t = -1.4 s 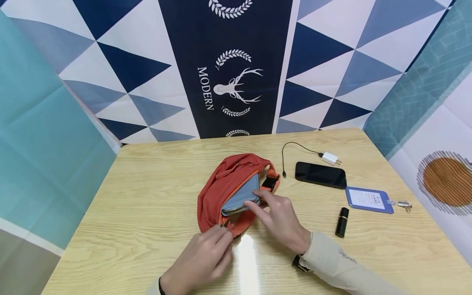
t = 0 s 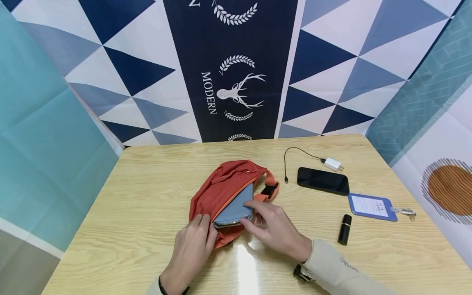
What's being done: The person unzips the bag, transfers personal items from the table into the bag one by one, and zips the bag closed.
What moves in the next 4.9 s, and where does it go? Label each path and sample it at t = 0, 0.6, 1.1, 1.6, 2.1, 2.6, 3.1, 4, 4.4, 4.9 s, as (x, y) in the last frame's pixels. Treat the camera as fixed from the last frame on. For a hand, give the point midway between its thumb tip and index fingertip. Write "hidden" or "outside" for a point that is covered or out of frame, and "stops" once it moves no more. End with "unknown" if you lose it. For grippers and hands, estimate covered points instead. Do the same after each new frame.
red waist bag: (224, 190) (231, 191) (230, 193) (230, 195) (226, 194) (225, 194) (224, 194) (207, 202) (233, 202) (236, 201)
light blue wallet: (237, 208) (242, 207) (244, 208) (243, 212) (236, 208) (234, 205) (233, 205) (225, 214) (237, 219) (245, 223)
left hand: (219, 227) (224, 232) (231, 236) (234, 240) (225, 229) (224, 228) (226, 230) (226, 230) (228, 235) (244, 242)
right hand: (250, 213) (255, 215) (252, 219) (246, 227) (247, 223) (248, 218) (242, 228) (239, 226) (248, 218) (256, 215)

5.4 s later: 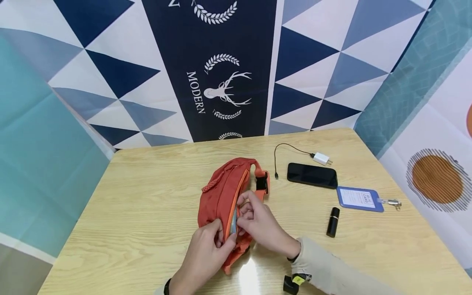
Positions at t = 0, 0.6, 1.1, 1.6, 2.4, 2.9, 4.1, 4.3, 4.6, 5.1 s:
red waist bag: (225, 198) (239, 186) (251, 176) (249, 173) (248, 171) (243, 170) (239, 168) stops
light blue wallet: (234, 220) (238, 214) (245, 191) (242, 184) (241, 176) (236, 176) (234, 169) stops
left hand: (236, 238) (237, 227) (240, 201) (236, 192) (232, 184) (227, 182) (221, 180) (220, 183) (221, 188) (224, 187)
right hand: (246, 213) (250, 213) (256, 195) (247, 193) (239, 195) (237, 192) (234, 189) (234, 190) stops

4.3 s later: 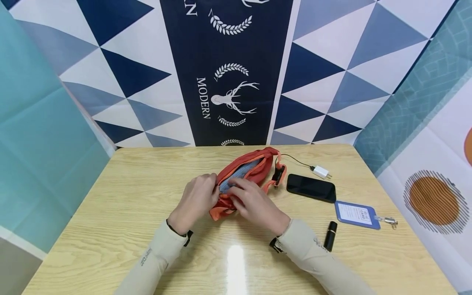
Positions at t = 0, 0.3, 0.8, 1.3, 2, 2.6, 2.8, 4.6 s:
left hand: (223, 189) (224, 193) (226, 192) (231, 189) (230, 186) (228, 184) (229, 184) (239, 192)
right hand: (236, 196) (231, 199) (234, 199) (235, 195) (232, 197) (232, 202) (232, 199) (361, 214)

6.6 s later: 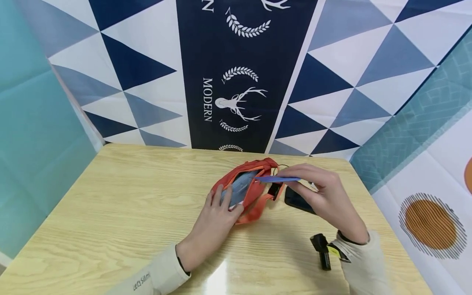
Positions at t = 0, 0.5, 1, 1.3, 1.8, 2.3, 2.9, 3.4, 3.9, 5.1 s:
red waist bag: (244, 188) (244, 192) (244, 192) (247, 191) (250, 192) (251, 191) (250, 191) (252, 192) stops
blue ID badge holder: (277, 179) (261, 184) (251, 197) (250, 199) (249, 206) (248, 205) (250, 202) stops
black lipstick tube: (324, 256) (324, 256) (324, 256) (324, 256) (324, 256) (324, 256) (324, 256) (324, 256) (324, 256) (337, 235)
left hand: (242, 208) (247, 216) (248, 218) (250, 216) (249, 221) (251, 219) (245, 216) (244, 216) (249, 219) (251, 222)
right hand: (292, 181) (276, 182) (265, 189) (267, 189) (261, 196) (256, 199) (265, 195) (302, 203) (325, 233) (334, 224)

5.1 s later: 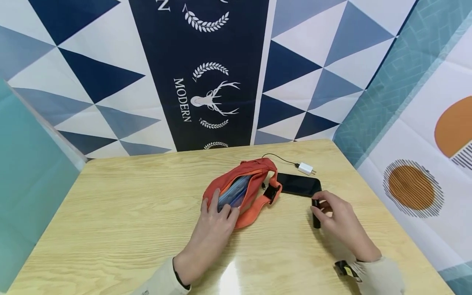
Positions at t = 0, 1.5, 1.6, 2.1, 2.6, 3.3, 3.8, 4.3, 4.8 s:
black lipstick tube: (316, 214) (231, 181) (234, 183) hidden hidden hidden hidden hidden hidden
left hand: (238, 214) (237, 212) (237, 212) (236, 211) (235, 211) (222, 200) (215, 216) stops
right hand: (320, 205) (247, 186) (248, 187) (250, 198) (250, 204) (233, 199) (226, 205) (228, 224) (231, 211)

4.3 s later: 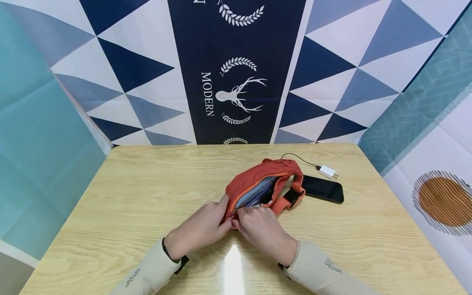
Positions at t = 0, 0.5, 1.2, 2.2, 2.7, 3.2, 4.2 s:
left hand: (237, 215) (234, 213) (237, 215) (237, 220) (241, 222) stops
right hand: (248, 221) (252, 209) (263, 196) (257, 201) (263, 192) (274, 186) (277, 196)

